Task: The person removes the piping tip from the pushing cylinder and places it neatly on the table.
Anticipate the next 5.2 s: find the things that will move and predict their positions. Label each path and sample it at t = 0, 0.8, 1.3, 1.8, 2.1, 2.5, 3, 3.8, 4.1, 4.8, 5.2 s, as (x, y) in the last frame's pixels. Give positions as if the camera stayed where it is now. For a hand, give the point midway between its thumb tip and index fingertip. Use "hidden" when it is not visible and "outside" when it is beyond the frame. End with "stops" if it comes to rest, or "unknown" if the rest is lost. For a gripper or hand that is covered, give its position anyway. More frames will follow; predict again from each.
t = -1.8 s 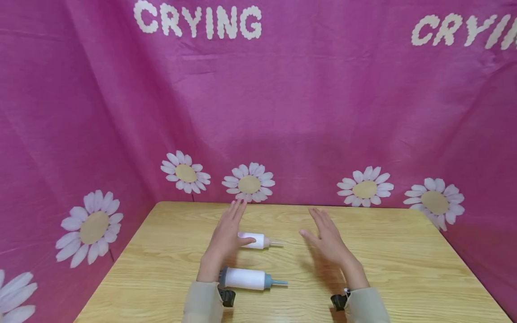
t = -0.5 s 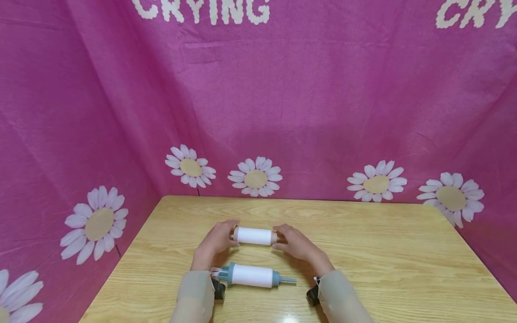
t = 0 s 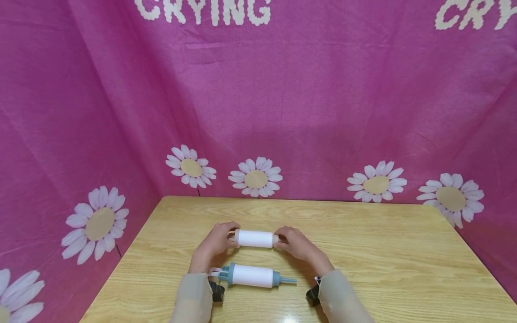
white piping cylinder with pink handle: (254, 239) (260, 234) (272, 235) (287, 236) (298, 237) stops
pink screw ring: (275, 240) (284, 236) (297, 236) (313, 237) (324, 240) stops
pink piping tip: hidden (294, 237) (308, 237) (325, 238) (337, 241) stops
left hand: (244, 233) (250, 229) (260, 230) (274, 231) (284, 232) stops
right hand: (277, 237) (284, 232) (295, 232) (312, 234) (322, 235) (326, 235) (332, 233) (327, 236) stops

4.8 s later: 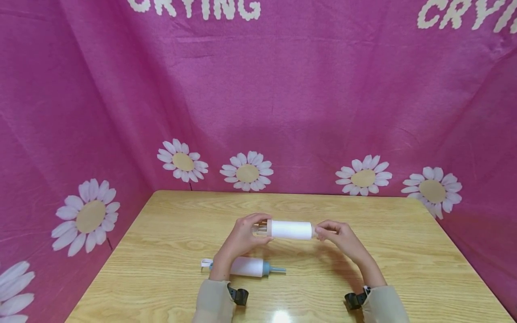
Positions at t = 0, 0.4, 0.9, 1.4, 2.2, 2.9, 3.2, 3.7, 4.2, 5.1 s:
white piping cylinder with pink handle: (289, 229) (289, 229) (289, 229) (289, 230) (286, 229) (286, 230) (285, 230) (285, 229) (282, 230) (277, 239)
left hand: (275, 225) (275, 225) (275, 225) (275, 225) (272, 225) (273, 225) (271, 225) (271, 225) (269, 225) (266, 232)

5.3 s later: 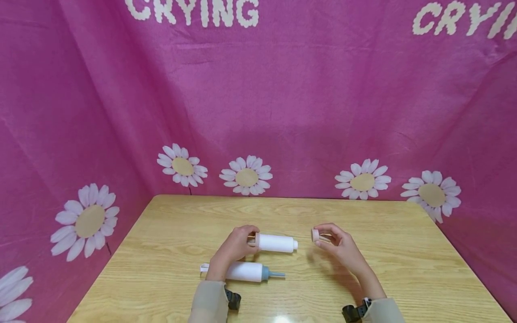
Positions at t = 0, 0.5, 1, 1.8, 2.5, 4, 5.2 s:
pink screw ring: (315, 234) (314, 236) (313, 236) (304, 239) (301, 238) (302, 244) (306, 241)
pink piping tip: (326, 236) (323, 238) (322, 238) (315, 240) (311, 240) (296, 243) (291, 240)
left hand: (264, 237) (263, 237) (273, 228) (299, 235) (301, 235) (300, 238) (292, 237)
right hand: (316, 231) (314, 232) (314, 232) (306, 236) (313, 232) (307, 239) (306, 236)

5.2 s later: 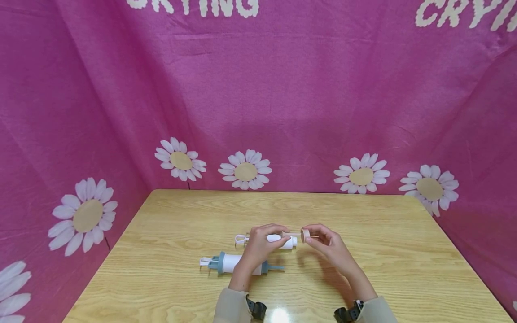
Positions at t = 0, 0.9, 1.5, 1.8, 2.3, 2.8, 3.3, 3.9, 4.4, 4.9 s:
pink screw ring: (305, 235) (326, 233) (343, 234) (349, 235) (357, 235) (358, 237) (357, 245) stops
pink piping tip: (291, 234) (303, 234) (313, 235) (319, 237) (324, 237) (326, 238) (329, 240) (331, 244) (328, 246) (329, 249)
left hand: (292, 231) (302, 231) (312, 233) (319, 234) (325, 234) (327, 235) (329, 237) (332, 242) (333, 245) (331, 248)
right hand: (306, 230) (324, 228) (340, 228) (347, 229) (355, 230) (355, 232) (354, 239) (353, 244) stops

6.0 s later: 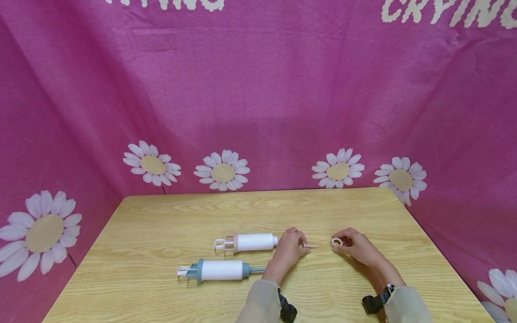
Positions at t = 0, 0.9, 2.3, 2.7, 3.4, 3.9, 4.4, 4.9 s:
white and teal piping syringe: (221, 270) (221, 270) (221, 270) (221, 270) (222, 269) (225, 263) (232, 261) (250, 260)
left hand: (309, 244) (313, 235) (237, 236) (218, 252) (212, 263) (215, 258) (220, 257) (236, 256)
right hand: (332, 239) (334, 233) (283, 239) (260, 251) (247, 265) (251, 257) (259, 255) (275, 254)

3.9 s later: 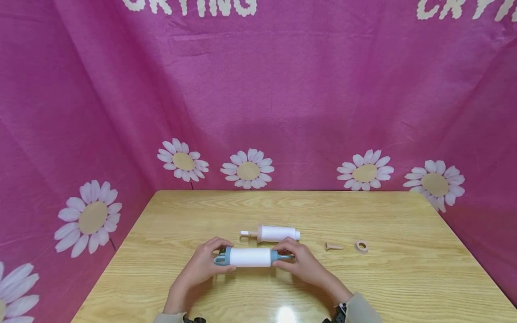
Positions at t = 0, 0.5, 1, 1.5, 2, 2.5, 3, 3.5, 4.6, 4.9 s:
white and teal piping syringe: (250, 257) (257, 255) (274, 256) (293, 259) (295, 258) (294, 257) stops
left hand: (240, 252) (245, 252) (260, 251) (277, 253) (279, 252) (278, 251) stops
right hand: (274, 253) (283, 252) (299, 252) (318, 255) (323, 249) (319, 253) (317, 254) (318, 250) (318, 252) (319, 247)

